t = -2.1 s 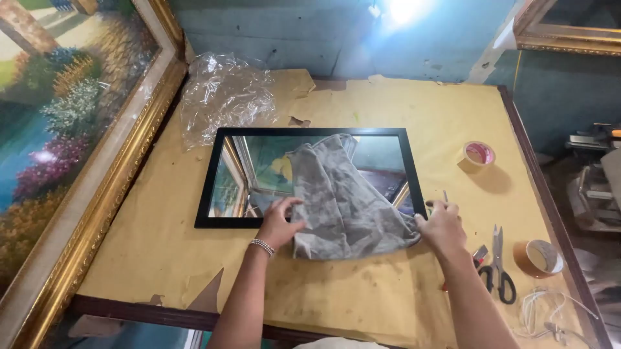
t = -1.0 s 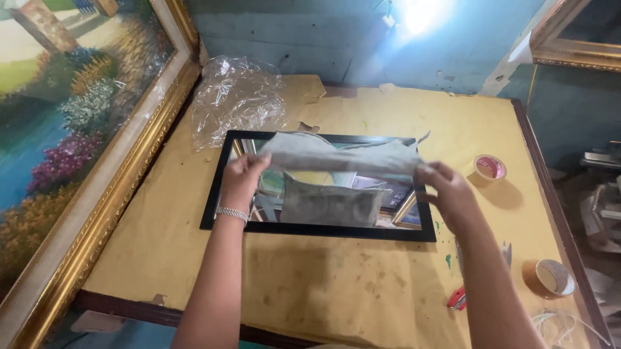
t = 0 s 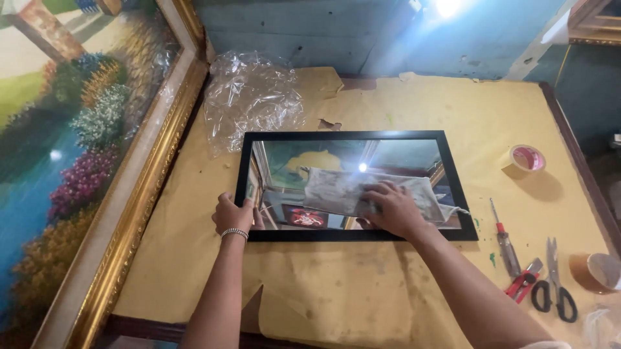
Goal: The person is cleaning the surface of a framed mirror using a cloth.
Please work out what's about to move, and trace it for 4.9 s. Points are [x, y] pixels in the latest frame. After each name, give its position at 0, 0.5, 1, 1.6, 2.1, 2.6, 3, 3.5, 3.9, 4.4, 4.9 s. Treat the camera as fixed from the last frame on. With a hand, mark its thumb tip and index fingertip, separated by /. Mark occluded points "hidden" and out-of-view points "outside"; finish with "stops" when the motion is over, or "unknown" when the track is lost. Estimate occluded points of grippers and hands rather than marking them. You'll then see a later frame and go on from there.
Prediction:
black-framed mirror: [349, 184] [351, 185] [346, 188] [343, 182] [340, 186] [338, 191] [334, 192] [336, 187] [337, 189] [335, 189] [329, 188]
gray cloth: [369, 194] [367, 184] [371, 185] [336, 161] [255, 190] [365, 199] [395, 235] [268, 238] [394, 228] [426, 218] [254, 189]
left hand: [248, 199]/[230, 196] [241, 185]/[229, 192] [248, 189]/[242, 185] [222, 160]/[230, 156] [231, 165]/[242, 163] [230, 171]/[234, 168] [226, 170]/[226, 159] [231, 157]/[232, 152] [232, 164]/[238, 165] [229, 159]/[234, 158] [194, 165]/[224, 148]
right hand: [364, 215]/[360, 198] [392, 177]/[404, 160] [339, 171]/[368, 164] [324, 180]/[322, 171] [241, 231]/[228, 188] [356, 208]/[361, 189] [388, 237]/[393, 216] [257, 275]/[249, 239] [389, 236]/[393, 227] [414, 215]/[420, 207] [222, 219]/[232, 176]

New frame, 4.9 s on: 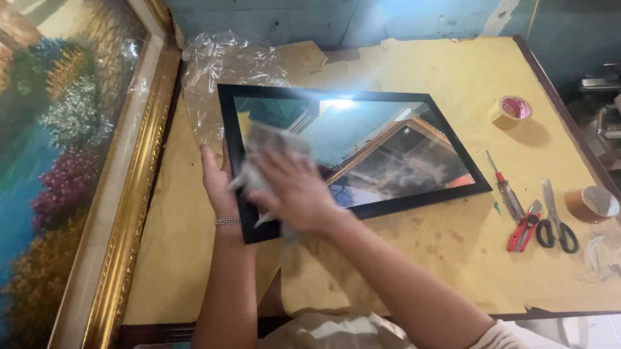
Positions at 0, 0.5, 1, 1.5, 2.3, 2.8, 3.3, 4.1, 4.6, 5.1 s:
gray cloth: [274, 163] [345, 121] [408, 124] [265, 115] [256, 188] [236, 176] [329, 158] [256, 186] [397, 157] [431, 161]
left hand: [206, 144]/[234, 123] [225, 142]/[238, 142] [224, 149]/[239, 153] [218, 144]/[231, 140] [197, 152]/[225, 137] [205, 162]/[228, 141] [207, 153]/[232, 134] [209, 150]/[234, 136] [211, 145]/[231, 130] [207, 151]/[229, 136]
right hand: [245, 198]/[247, 153] [327, 127]/[335, 121] [391, 112]/[406, 106] [250, 115]/[249, 103] [233, 184]/[231, 163] [221, 229]/[208, 184] [321, 175]/[320, 151] [229, 241]/[226, 189] [367, 149]/[386, 139] [414, 150]/[433, 140]

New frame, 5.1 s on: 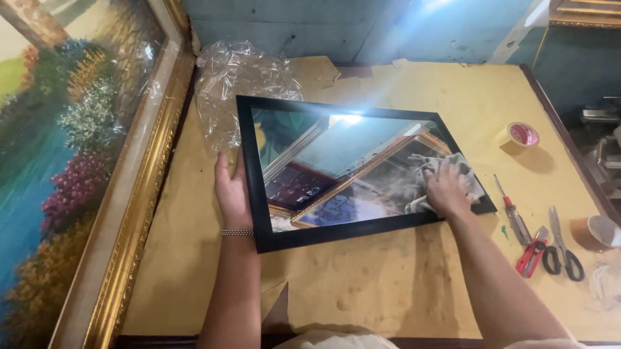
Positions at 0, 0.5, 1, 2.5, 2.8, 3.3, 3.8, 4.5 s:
black-framed mirror: [359, 169] [357, 168] [357, 172] [357, 178] [360, 179] [357, 183] [356, 176] [364, 173]
gray cloth: [441, 180] [339, 176] [282, 198] [365, 217] [427, 204] [425, 214] [305, 214] [295, 179]
right hand: [425, 168]/[443, 159] [332, 191]/[326, 167] [257, 234]/[256, 195] [361, 225]/[364, 228] [426, 210]/[428, 204] [425, 218]/[427, 226] [297, 244]/[295, 214] [275, 219]/[271, 173]

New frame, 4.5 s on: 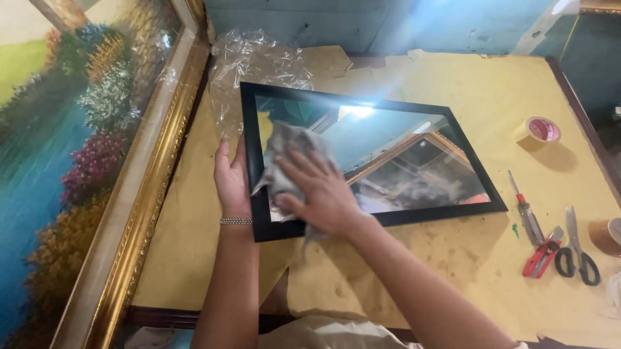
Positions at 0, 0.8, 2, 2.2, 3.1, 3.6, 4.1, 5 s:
black-framed mirror: [367, 161] [362, 158] [367, 172] [370, 175] [363, 164] [363, 158] [362, 168] [362, 170]
gray cloth: [296, 163] [375, 149] [314, 126] [427, 115] [452, 116] [258, 117] [436, 153] [384, 200]
left hand: [227, 142]/[249, 127] [240, 147]/[254, 143] [251, 173]/[254, 174] [249, 175]/[254, 177] [257, 159]/[258, 159] [230, 147]/[239, 161] [225, 161]/[254, 156] [234, 151]/[264, 151]
right hand: [275, 201]/[273, 157] [350, 157]/[360, 134] [302, 149]/[302, 126] [404, 123]/[415, 107] [427, 102]/[453, 101] [237, 135]/[239, 119] [408, 151]/[426, 142] [348, 215]/[366, 193]

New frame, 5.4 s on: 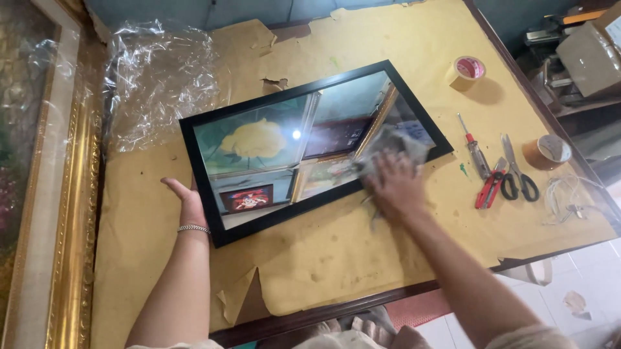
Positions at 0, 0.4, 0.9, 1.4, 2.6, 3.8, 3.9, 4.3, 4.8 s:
gray cloth: [396, 155] [294, 175] [412, 133] [343, 118] [251, 125] [334, 89] [305, 102] [376, 79] [351, 87]
left hand: [161, 154]/[193, 163] [157, 163]/[195, 160] [163, 144]/[207, 151] [161, 161]/[195, 149] [194, 178]/[191, 171] [199, 177]/[194, 169] [196, 180]/[191, 173] [205, 177]/[201, 169] [201, 168]/[199, 162]
right hand: [365, 179]/[374, 156] [265, 208]/[273, 179] [385, 144]/[397, 125] [325, 137]/[326, 115] [236, 154]/[227, 132] [326, 91]/[327, 86] [301, 108]/[299, 101] [355, 87]/[365, 73] [336, 101]/[339, 82]

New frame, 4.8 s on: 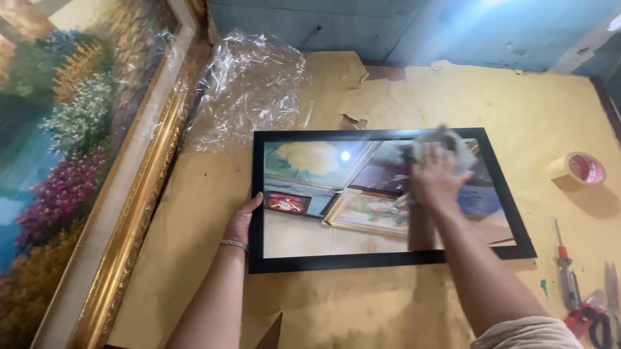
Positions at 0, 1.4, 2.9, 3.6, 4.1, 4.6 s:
black-framed mirror: [381, 197] [378, 203] [373, 207] [372, 197] [374, 197] [376, 202]
gray cloth: [439, 155] [320, 228] [289, 244] [289, 244] [438, 234] [441, 234]
left hand: [261, 189]/[260, 181] [243, 187]/[242, 188] [237, 192]/[265, 185] [223, 184]/[254, 179] [228, 184]/[254, 183] [225, 189]/[254, 185]
right hand: [417, 164]/[426, 144] [283, 261]/[297, 217] [261, 295]/[259, 258] [257, 291]/[262, 251] [396, 240]/[413, 220] [409, 238]/[434, 235]

